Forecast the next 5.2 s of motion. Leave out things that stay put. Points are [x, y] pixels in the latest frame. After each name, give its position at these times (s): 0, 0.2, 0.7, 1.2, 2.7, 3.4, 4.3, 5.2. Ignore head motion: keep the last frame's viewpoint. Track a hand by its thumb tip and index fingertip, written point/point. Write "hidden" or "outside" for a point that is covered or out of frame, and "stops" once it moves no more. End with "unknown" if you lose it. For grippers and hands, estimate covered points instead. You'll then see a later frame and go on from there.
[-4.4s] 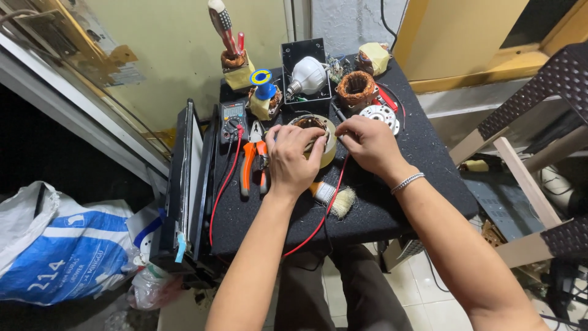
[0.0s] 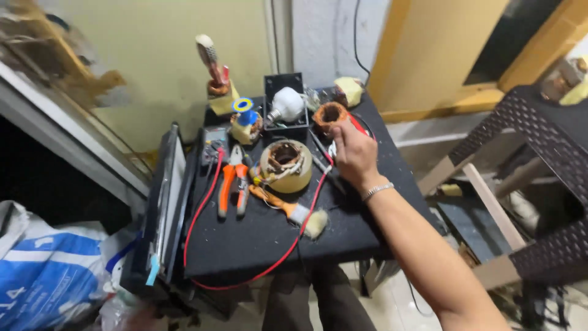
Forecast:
left hand: [99, 309]/outside [169, 207]/[182, 235] [218, 119]/[222, 144] [314, 150]/[316, 140] [299, 161]/[297, 157] [299, 159]/[298, 157] [299, 163]/[292, 159] [300, 165]/[285, 162]
right hand: [335, 128]/[333, 133] [337, 127]/[334, 129] [314, 145]/[318, 138] [314, 146]/[323, 150] [316, 158]/[319, 154] [312, 158]/[318, 161] [308, 162]/[308, 159] [309, 160]/[313, 162]

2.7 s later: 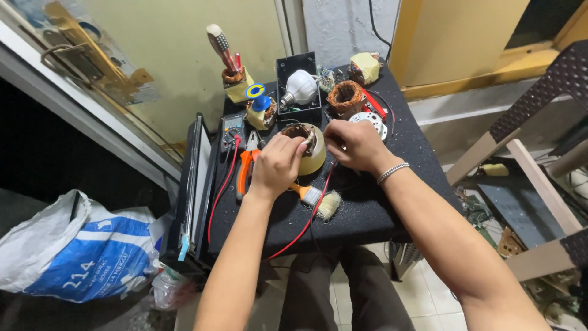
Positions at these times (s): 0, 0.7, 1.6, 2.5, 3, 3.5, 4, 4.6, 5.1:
left hand: [307, 145]/[305, 141] [305, 143]/[305, 141] [307, 147]/[301, 143] [309, 149]/[294, 147] [307, 148]/[299, 142] [308, 149]/[303, 140] stops
right hand: [325, 141]/[328, 137] [321, 141]/[327, 144] [317, 145]/[317, 143] [319, 144]/[324, 146] [314, 144]/[319, 147] [318, 144]/[317, 142] [313, 143]/[310, 137] [316, 138]/[317, 136] [313, 138]/[315, 135]

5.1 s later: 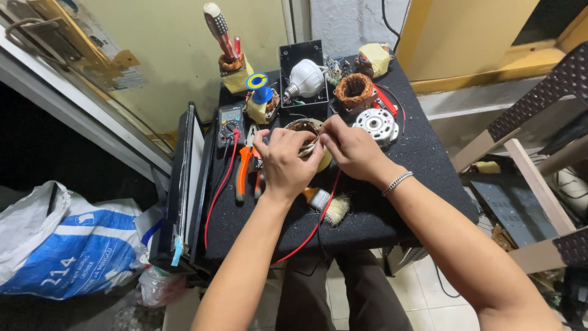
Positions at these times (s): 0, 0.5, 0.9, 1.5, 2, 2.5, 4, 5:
right hand: [322, 137]/[324, 133] [323, 137]/[325, 134] [325, 138]/[326, 135] [334, 148]/[328, 133] [326, 137]/[327, 139] [324, 141]/[327, 143] [323, 138]/[326, 143] [323, 138]/[326, 148]

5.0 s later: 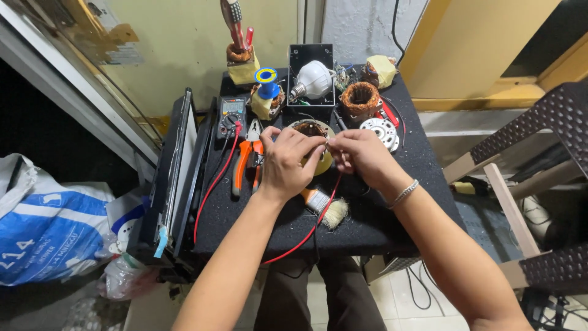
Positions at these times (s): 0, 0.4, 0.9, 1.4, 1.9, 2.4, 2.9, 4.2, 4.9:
right hand: [329, 141]/[330, 151] [341, 149]/[331, 135] [332, 136]/[333, 144] [336, 142]/[332, 135] [334, 140]/[332, 140] [328, 140]/[330, 148] [337, 144]/[334, 140] [330, 135]/[331, 146] [333, 139]/[333, 141]

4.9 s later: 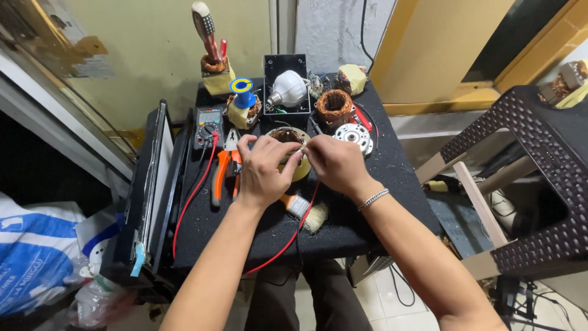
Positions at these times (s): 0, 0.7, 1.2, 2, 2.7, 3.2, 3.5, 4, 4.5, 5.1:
right hand: [308, 147]/[309, 149] [309, 151]/[306, 148] [304, 144]/[307, 151] [305, 149]/[307, 152] [312, 148]/[306, 147] [304, 145]/[305, 155] [307, 145]/[305, 148] [310, 143]/[308, 150] [311, 149]/[305, 146] [321, 151]/[329, 160]

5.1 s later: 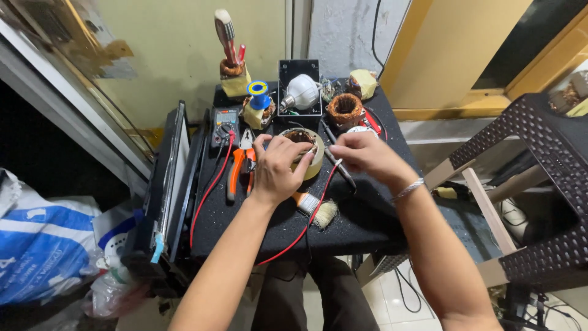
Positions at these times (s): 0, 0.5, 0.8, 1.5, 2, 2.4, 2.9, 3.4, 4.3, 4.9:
thin copper wire: [322, 149] [402, 113] [388, 116] [319, 159] [297, 164] [313, 169] [319, 160] [319, 160] [318, 160] [331, 140]
left hand: [313, 153]/[311, 146] [336, 118]/[335, 133] [369, 110]/[362, 88] [321, 166]/[322, 134] [235, 207]/[234, 193] [293, 190]/[299, 184] [289, 182]/[295, 178] [284, 180]/[292, 180] [292, 184]/[293, 182] [236, 214]/[235, 214]
right hand: [331, 149]/[338, 159] [470, 117]/[468, 117] [412, 119]/[419, 119] [328, 156]/[331, 159] [367, 131]/[367, 130] [327, 147]/[331, 153] [345, 132]/[350, 134] [344, 136]/[349, 139] [340, 133]/[343, 134] [438, 55]/[443, 59]

